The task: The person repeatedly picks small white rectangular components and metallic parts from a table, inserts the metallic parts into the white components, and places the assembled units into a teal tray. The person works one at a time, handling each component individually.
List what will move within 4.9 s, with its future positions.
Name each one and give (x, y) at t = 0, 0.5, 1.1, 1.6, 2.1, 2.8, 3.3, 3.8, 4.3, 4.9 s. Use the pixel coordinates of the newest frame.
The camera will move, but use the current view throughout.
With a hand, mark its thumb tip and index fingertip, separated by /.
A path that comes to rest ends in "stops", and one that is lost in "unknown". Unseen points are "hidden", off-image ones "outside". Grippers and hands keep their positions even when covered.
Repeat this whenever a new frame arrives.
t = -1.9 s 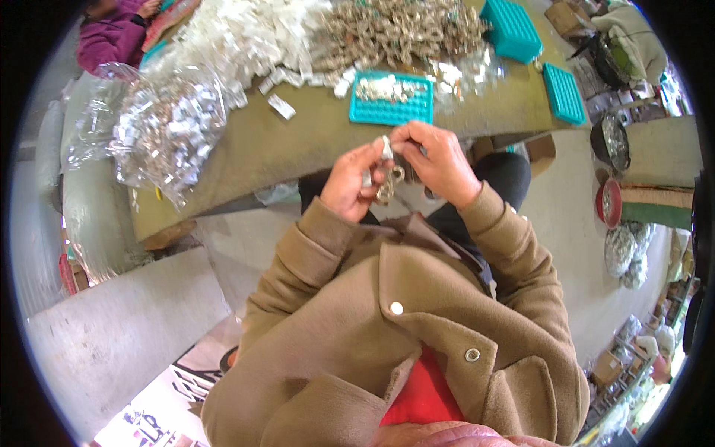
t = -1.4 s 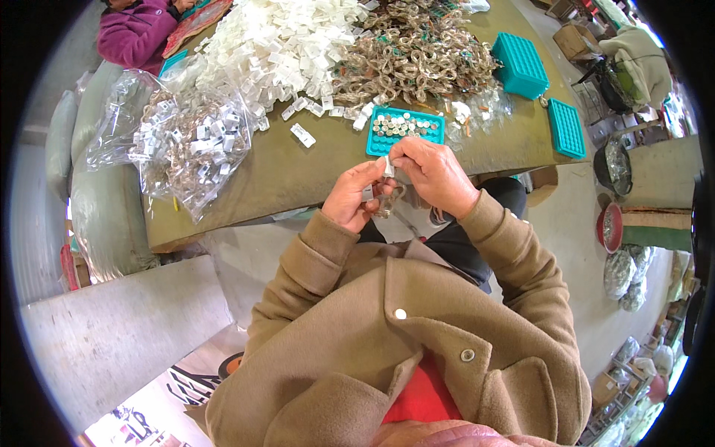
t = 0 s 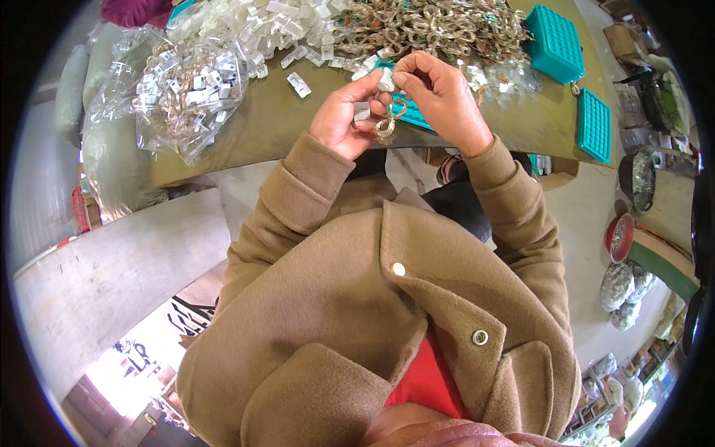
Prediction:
white battery case with coiled wire: (387, 82) (464, 102) (381, 78) hidden hidden hidden hidden hidden hidden hidden
small white hinged plastic case: (298, 85) (298, 85) (298, 85) (298, 85) (298, 85) (298, 85) (298, 85) (298, 85) (298, 85) (313, 83)
coiled LED wire with green circuit board: hidden hidden hidden hidden hidden (327, 57) (338, 101) (365, 128) (371, 126) (364, 130)
left hand: (372, 71)/(383, 83) (464, 91)/(457, 105) (385, 76)/(385, 87) (189, 70)/(185, 60) (331, 57)/(347, 54) (329, 46)/(328, 25) (346, 67)/(348, 67) (366, 96)/(366, 96) (355, 120)/(361, 115) (320, 91)/(315, 78)
right hand: (400, 77)/(400, 77) (479, 97)/(479, 93) (432, 89)/(430, 80) outside outside (337, 39)/(326, 32) (358, 57)/(351, 53) (372, 85)/(374, 86) (388, 90)/(392, 91) (352, 101)/(359, 98)

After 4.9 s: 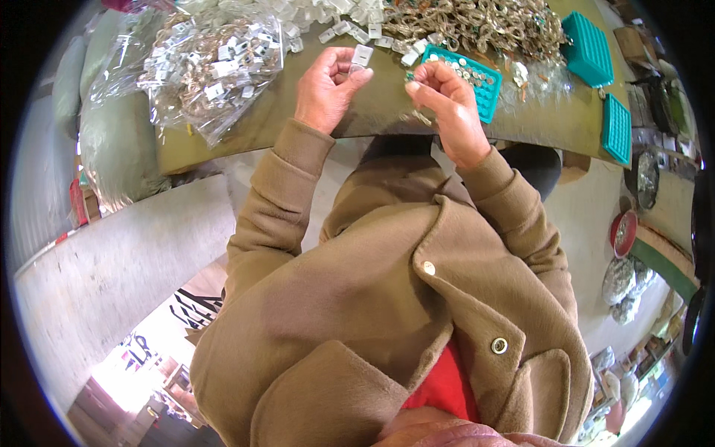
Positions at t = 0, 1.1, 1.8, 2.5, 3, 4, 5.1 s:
small white hinged plastic case: (360, 60) (406, 65) (407, 65) (381, 67) (399, 72) (431, 83) (444, 93)
coiled LED wire with green circuit board: (421, 115) (430, 124) (426, 120) (438, 97) (445, 107) (443, 137) (447, 138)
left hand: (368, 70)/(360, 57) (398, 81)/(400, 60) (402, 77)/(403, 73) (377, 70)/(388, 64) (382, 75)/(396, 76) (423, 93)/(434, 94) (437, 105)/(442, 101)
right hand: (410, 84)/(417, 81) (421, 81)/(418, 81) (410, 90)/(410, 87) (414, 88)/(417, 87) (424, 102)/(431, 96) (469, 88)/(468, 83) (449, 108)/(447, 103)

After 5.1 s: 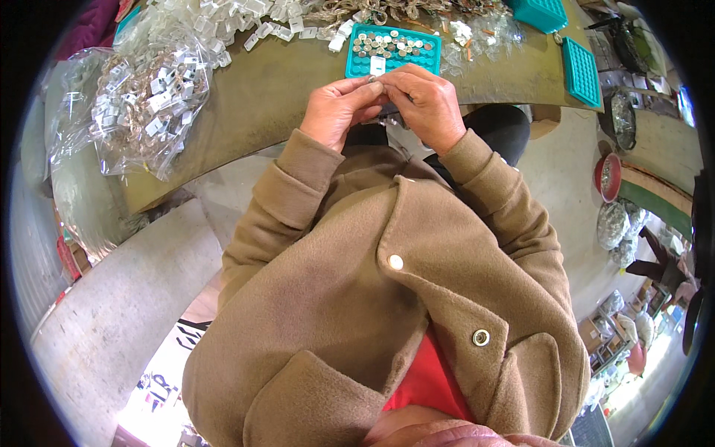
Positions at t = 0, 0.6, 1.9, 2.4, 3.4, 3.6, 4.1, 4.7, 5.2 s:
small white hinged plastic case: (378, 70) (361, 61) (379, 64) (388, 69) (419, 113) (420, 101) (406, 92) (403, 96) (405, 99)
coiled LED wire with green circuit board: (392, 116) (381, 114) (384, 107) hidden hidden (429, 143) (387, 135) (382, 146) (385, 143)
left hand: (374, 84)/(380, 79) (357, 72)/(367, 73) (372, 81)/(375, 66) (368, 75)/(381, 73) (409, 105)/(420, 113) (414, 103)/(426, 102) (400, 90)/(412, 94) (395, 95)/(411, 98) (398, 97)/(412, 103)
right hand: (386, 84)/(383, 80) (390, 59)/(389, 54) (375, 69)/(377, 47) (388, 61)/(382, 76) (422, 121)/(423, 97) (462, 100)/(471, 77) (445, 103)/(456, 81) (449, 104)/(466, 76) (457, 105)/(467, 86)

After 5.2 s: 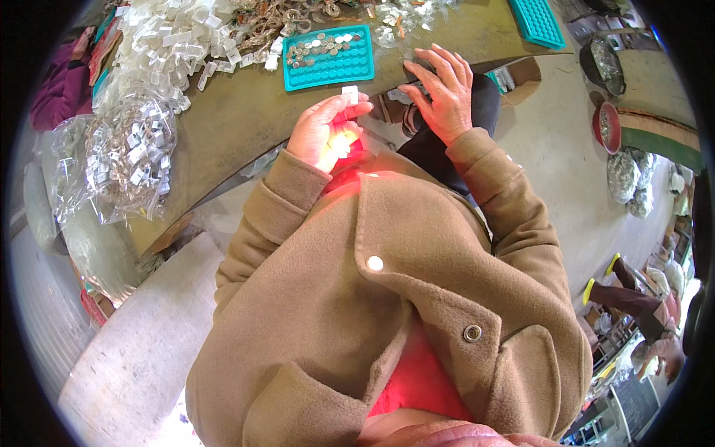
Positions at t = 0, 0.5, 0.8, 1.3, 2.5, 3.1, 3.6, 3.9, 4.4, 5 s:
small white hinged plastic case: (350, 95) (358, 95) (357, 82) (350, 70) (321, 80) (323, 78) (324, 78) (320, 79) (317, 80) (286, 95)
coiled LED wire with green circuit board: (341, 143) (346, 147) (353, 134) (341, 129) (321, 134) (322, 139) (325, 130) (320, 138) (314, 135) (284, 127)
left hand: (341, 95)/(359, 97) (347, 95)/(365, 97) (343, 80)/(367, 83) (333, 71)/(352, 71) (309, 80)/(321, 83) (309, 78)/(324, 78) (309, 77)/(326, 78) (317, 80)/(324, 83) (307, 78)/(315, 83) (259, 74)/(275, 68)
right hand: (406, 86)/(410, 64) (418, 79)/(419, 74) (415, 36)/(413, 36) (368, 59)/(366, 59) (341, 69)/(338, 63) (344, 60)/(339, 58) (337, 75)/(333, 74) (339, 79)/(335, 74) (329, 74)/(330, 71) outside

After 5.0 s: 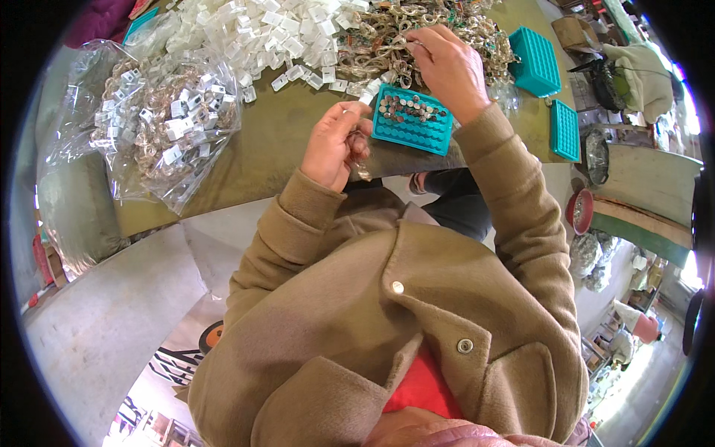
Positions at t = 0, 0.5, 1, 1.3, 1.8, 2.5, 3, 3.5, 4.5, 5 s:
small white hinged plastic case: (373, 141) (344, 142) hidden hidden hidden hidden hidden hidden hidden hidden
coiled LED wire with green circuit board: (360, 170) (359, 172) (361, 173) (363, 174) (372, 188) hidden hidden hidden (303, 165) hidden
coiled LED wire with green circuit board: (389, 48) (382, 46) (347, 114) (367, 141) (363, 155) (385, 132) (379, 149) (372, 161) (359, 151) (352, 146)
small white hinged plastic case: hidden hidden hidden hidden hidden hidden hidden (303, 83) (291, 99) (324, 107)
small white hinged plastic case: hidden hidden hidden hidden hidden hidden hidden (305, 67) (328, 109) hidden
left hand: (356, 108)/(370, 109) (355, 106)/(369, 108) (328, 91)/(345, 88) (371, 112)/(380, 116) (372, 122)/(378, 123) (375, 135)/(376, 135) (327, 64)/(306, 68) (304, 96)/(293, 94) (307, 102)/(310, 99) (322, 105)/(335, 101)
right hand: (411, 47)/(410, 41) (402, 42)/(403, 37) (368, 109)/(368, 101) (385, 102)/(374, 88) (391, 120)/(391, 109) (399, 120)/(401, 118) (388, 122)/(390, 124) (371, 128)/(375, 131) (338, 107)/(340, 99) (338, 123)/(338, 125)

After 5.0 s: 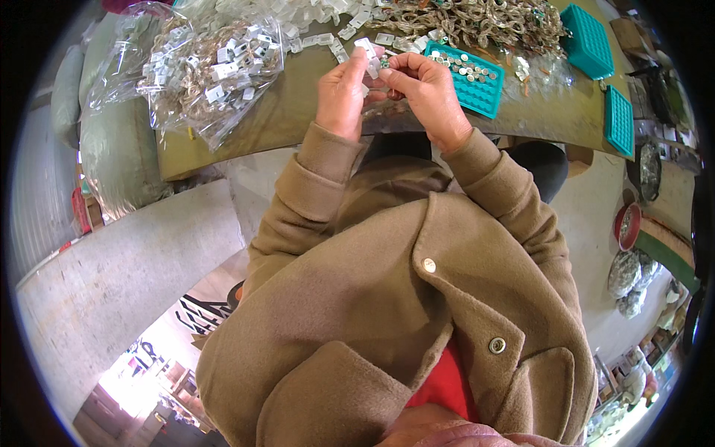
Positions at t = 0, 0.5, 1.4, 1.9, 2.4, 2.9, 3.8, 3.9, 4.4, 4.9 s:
small white hinged plastic case: hidden hidden hidden hidden hidden (354, 103) (400, 114) (400, 112) hidden hidden
coiled LED wire with green circuit board: (395, 96) (413, 105) (399, 99) (411, 93) (404, 110) (396, 126) (441, 119) stops
small white hinged plastic case: (369, 57) (389, 49) (376, 41) (390, 45) (372, 60) (381, 58) (423, 80) (423, 77) (424, 75) (435, 76)
left hand: (365, 53)/(380, 53) (379, 64)/(379, 47) (375, 61)/(372, 46) (382, 62)/(381, 43) (374, 65)/(374, 60) (358, 60)/(371, 60) (421, 92)/(427, 91) (418, 87)/(426, 87) (420, 86)/(427, 86) (427, 92)/(431, 83)
right hand: (381, 71)/(381, 73) (396, 69)/(393, 69) (393, 66)/(388, 47) (392, 66)/(394, 65) (399, 80)/(391, 64) (401, 78)/(403, 62) (468, 80)/(470, 76) (465, 80)/(466, 74) (451, 80)/(452, 74) (441, 92)/(443, 87)

